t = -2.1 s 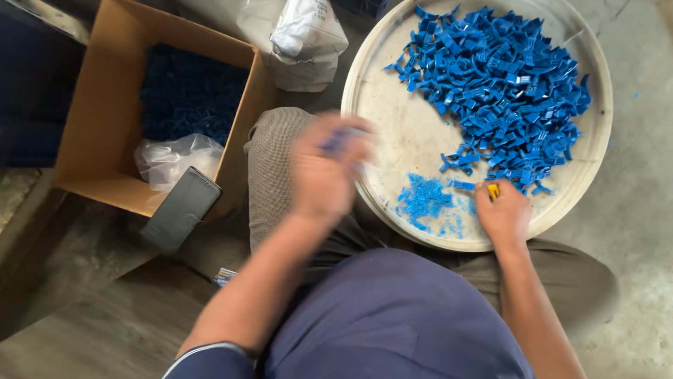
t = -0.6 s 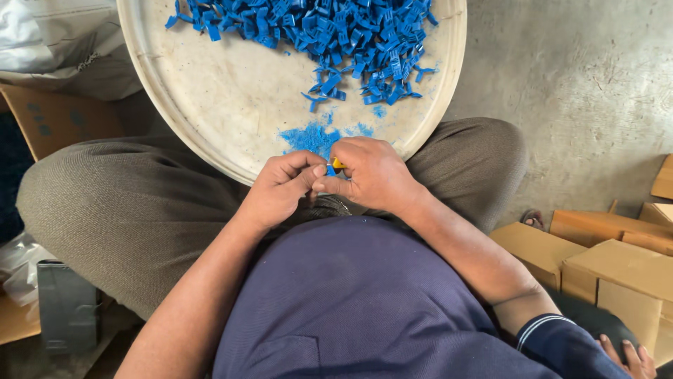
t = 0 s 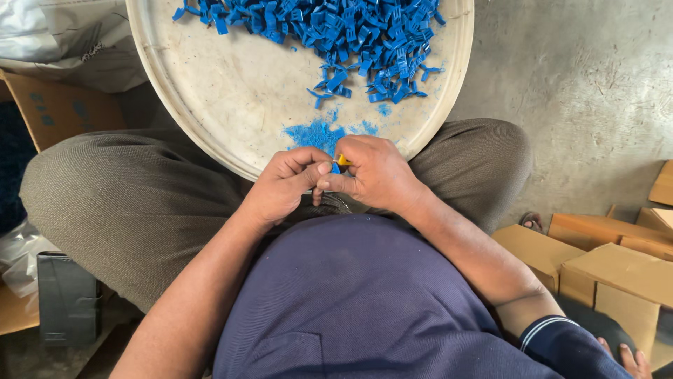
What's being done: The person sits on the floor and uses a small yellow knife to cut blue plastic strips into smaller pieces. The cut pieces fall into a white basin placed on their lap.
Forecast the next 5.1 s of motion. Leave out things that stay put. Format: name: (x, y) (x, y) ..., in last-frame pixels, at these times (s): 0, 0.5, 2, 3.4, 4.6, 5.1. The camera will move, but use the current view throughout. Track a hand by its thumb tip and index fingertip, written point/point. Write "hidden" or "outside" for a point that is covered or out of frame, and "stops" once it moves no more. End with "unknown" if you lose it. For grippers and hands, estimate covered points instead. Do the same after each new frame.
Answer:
small yellow knife: (343, 161) (343, 162) (362, 139) (346, 152) (347, 156) (352, 155)
blue plastic clip: (335, 168) (336, 169) (325, 148) (331, 162) (324, 155) (311, 168)
left hand: (326, 165)/(334, 174) (327, 165)/(334, 173) (326, 160)/(326, 144) (322, 157)/(330, 163) (314, 157)/(318, 171) (306, 161)/(319, 154)
right hand: (318, 185)/(350, 164) (317, 186)/(351, 167) (342, 148)/(344, 153) (318, 176)/(349, 158) (321, 166)/(339, 161) (325, 161)/(331, 163)

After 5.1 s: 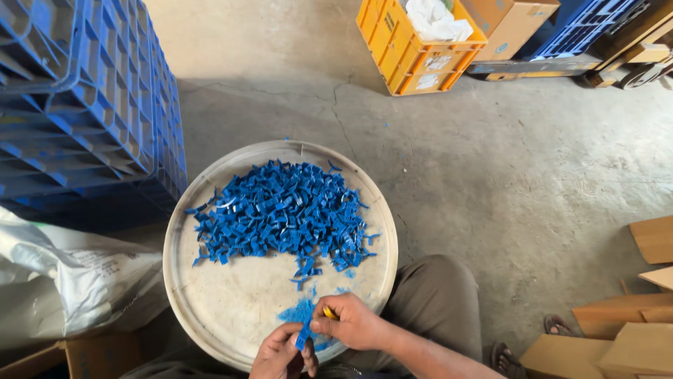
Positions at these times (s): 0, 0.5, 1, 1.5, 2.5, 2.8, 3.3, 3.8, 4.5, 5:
small yellow knife: (329, 313) (322, 301) (322, 316) (324, 305) (367, 285) (330, 307) (321, 273) (337, 313) (326, 314) (325, 314)
blue plastic clip: (304, 335) (311, 307) (314, 316) (312, 310) (311, 312) (301, 320) hidden hidden hidden hidden
blue plastic clip: (300, 281) (300, 281) (300, 281) (300, 281) (300, 281) (300, 281) hidden hidden (319, 323) (318, 324)
left hand: (298, 330)/(308, 321) (307, 313)/(306, 306) (309, 318)/(308, 312) (305, 314)/(304, 309) (306, 315)/(306, 312) (293, 310)/(296, 306) (281, 306)/(283, 304) (302, 307)/(313, 315) (312, 321)/(318, 326) (313, 324)/(318, 327)
right hand: (310, 325)/(316, 325) (310, 334)/(322, 303) (309, 338)/(330, 316) (310, 333)/(320, 304) (313, 333)/(327, 316) (316, 330)/(330, 310) (301, 281)/(300, 276) (318, 334)/(306, 330) (311, 341)/(330, 314) (312, 342)/(330, 317)

